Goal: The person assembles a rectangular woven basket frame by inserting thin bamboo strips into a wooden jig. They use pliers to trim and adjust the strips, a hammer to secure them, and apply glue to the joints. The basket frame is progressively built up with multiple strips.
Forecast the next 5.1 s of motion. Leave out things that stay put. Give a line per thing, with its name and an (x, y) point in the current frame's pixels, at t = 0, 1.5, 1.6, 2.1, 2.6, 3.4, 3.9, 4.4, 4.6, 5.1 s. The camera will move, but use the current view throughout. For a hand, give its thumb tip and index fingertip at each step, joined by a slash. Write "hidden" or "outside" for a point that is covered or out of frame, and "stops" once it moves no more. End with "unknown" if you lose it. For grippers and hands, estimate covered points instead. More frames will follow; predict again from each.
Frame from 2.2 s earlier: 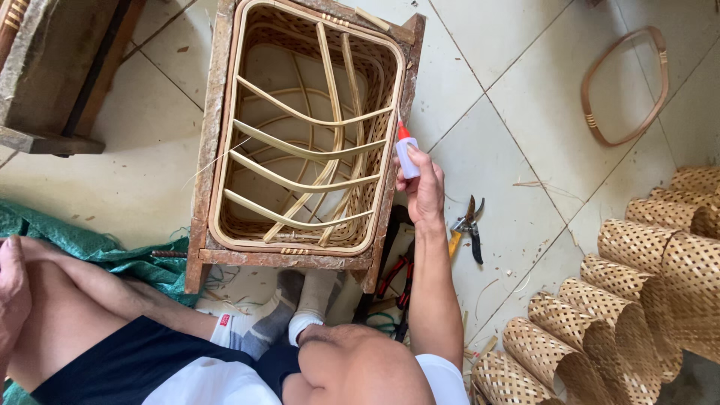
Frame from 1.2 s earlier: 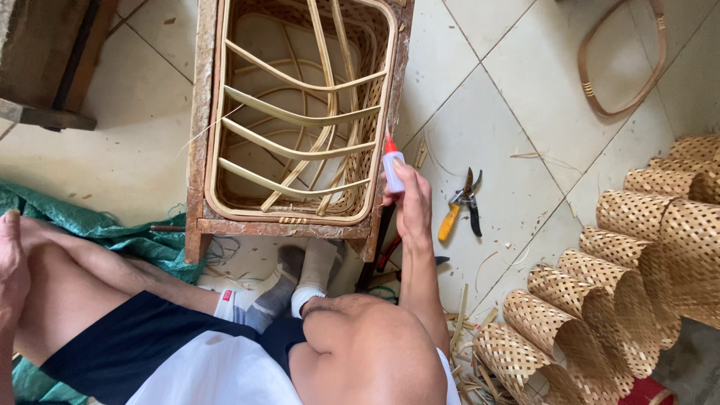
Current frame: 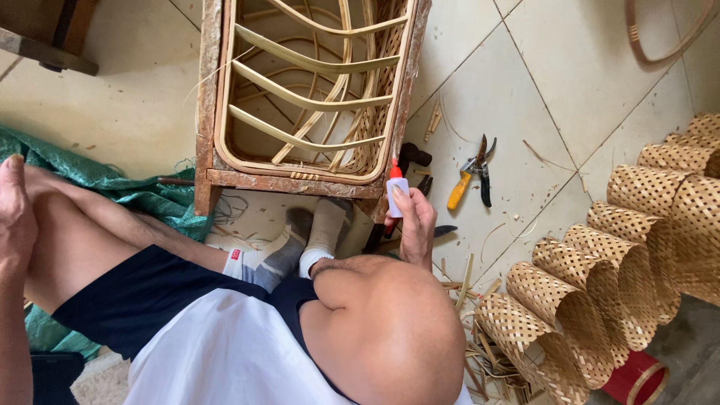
small white glue bottle with red nozzle: (397, 194) (384, 187) (383, 186) (382, 182) (363, 181) (322, 174) (286, 178) (258, 176) (270, 150) (213, 68)
left hand: (20, 171)/(28, 177) (8, 166)/outside (8, 172)/outside (2, 176)/outside (3, 184)/outside (7, 184)/outside outside outside stops
right hand: (383, 260)/(375, 256) (387, 198)/(393, 176) (386, 196)/(389, 173) (384, 192)/(386, 167) (365, 190)/(365, 166) (325, 183)/(324, 160) (291, 185)/(286, 164) (265, 183)/(265, 169) (277, 161)/(269, 136) (220, 59)/(197, 46)

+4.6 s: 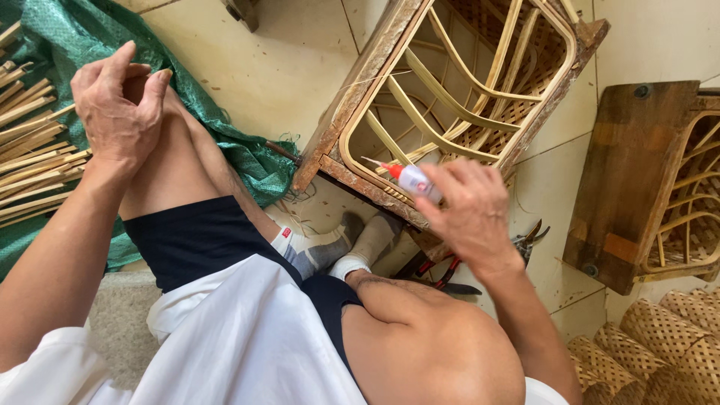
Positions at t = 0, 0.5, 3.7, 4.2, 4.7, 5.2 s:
small white glue bottle with red nozzle: (414, 181) (407, 92) hidden hidden outside outside
left hand: (155, 88)/(132, 58) (153, 86)/(132, 57) (160, 88)/(145, 59) (157, 91)/(142, 62) (159, 94)/(143, 66) (159, 97)/(143, 70)
right hand: (413, 193)/(422, 170) (415, 86)/(409, 70) unknown

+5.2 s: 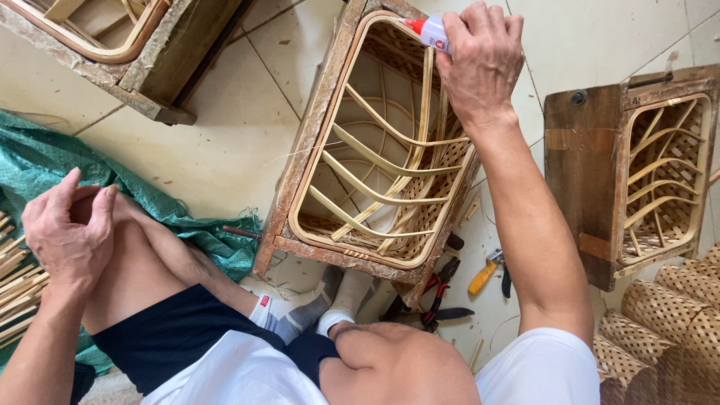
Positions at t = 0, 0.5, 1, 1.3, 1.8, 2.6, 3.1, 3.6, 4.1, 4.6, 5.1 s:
small white glue bottle with red nozzle: (434, 33) (456, 58) (493, 77) (499, 85) (512, 95) (495, 179) (494, 173) (531, 136) (526, 130) (479, 205) (480, 203)
left hand: (102, 208)/(80, 189) (104, 208)/(83, 189) (107, 207)/(88, 188) (117, 197)/(94, 185) (112, 199)/(97, 189) (94, 200)/(98, 200) (96, 202)/(96, 202) (109, 192)/(106, 194) (95, 203)/(104, 205) unknown
right hand: (446, 44)/(450, 30) (463, 71)/(472, 55) (503, 86)/(511, 77) (508, 96)/(517, 84) (518, 105)/(528, 94) (509, 178)/(492, 173) (508, 170)/(492, 164) (517, 147)/(541, 137) (523, 140)/(537, 134) (490, 207)/(472, 199) (493, 201)/(475, 198)

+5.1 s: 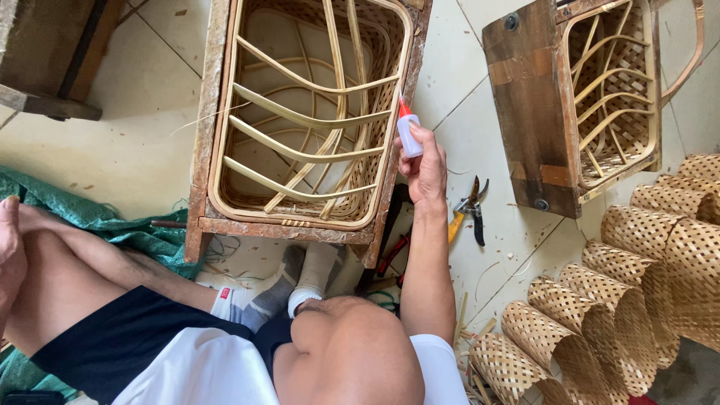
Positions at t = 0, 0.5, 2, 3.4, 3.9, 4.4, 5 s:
small white glue bottle with red nozzle: (409, 132) (410, 103) (393, 217) (366, 257) (366, 245) (353, 250) (334, 245)
left hand: (4, 225)/(15, 225) (11, 227)/(20, 227) (13, 233)/(20, 232) outside outside outside outside
right hand: (419, 125)/(405, 129) (419, 99)/(407, 95) (404, 213)/(388, 210) (364, 263)/(373, 239) (371, 254)/(370, 233) (359, 256)/(358, 240) (342, 251)/(336, 232)

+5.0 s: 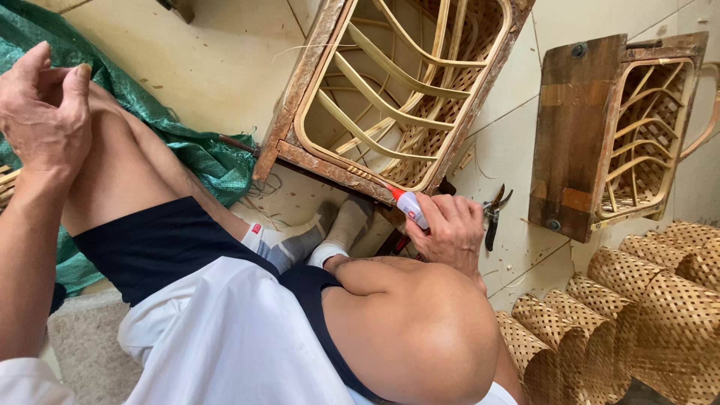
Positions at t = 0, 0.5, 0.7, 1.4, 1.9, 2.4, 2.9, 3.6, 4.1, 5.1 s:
small white glue bottle with red nozzle: (409, 207) (399, 199) (396, 196) (367, 179) (355, 179) (340, 169) (352, 61) (317, 49) (358, 4) outside
left hand: (74, 92)/(49, 64) (71, 88)/(46, 64) (69, 89)/(45, 65) (71, 91)/(44, 66) (71, 88)/(44, 64) (74, 87)/(48, 64) (70, 82)/(44, 56) (73, 75)/(46, 55) (81, 76)/(54, 57) (84, 68)/(53, 53)
right hand: (413, 216)/(419, 195) (401, 206)/(407, 189) (398, 205)/(403, 185) (370, 190)/(373, 166) (361, 187)/(363, 169) (344, 180)/(351, 164) (362, 50)/(356, 33) (333, 38)/(323, 27) outside outside

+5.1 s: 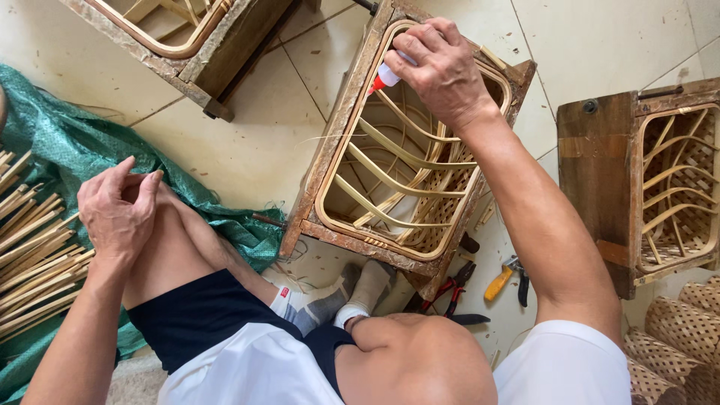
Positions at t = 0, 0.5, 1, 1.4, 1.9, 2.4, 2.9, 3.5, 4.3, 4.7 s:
small white glue bottle with red nozzle: (389, 73) (406, 40) outside (475, 50) (480, 54) (514, 74) (525, 92) (540, 100) (522, 168) (515, 162)
right hand: (404, 59)/(394, 56) (418, 19)/(414, 22) outside (480, 67)/(491, 52) (488, 65)/(498, 56) (520, 86)/(530, 75) (536, 103)/(541, 98) (546, 113)/(555, 106) (541, 166)/(523, 153) (530, 163)/(510, 156)

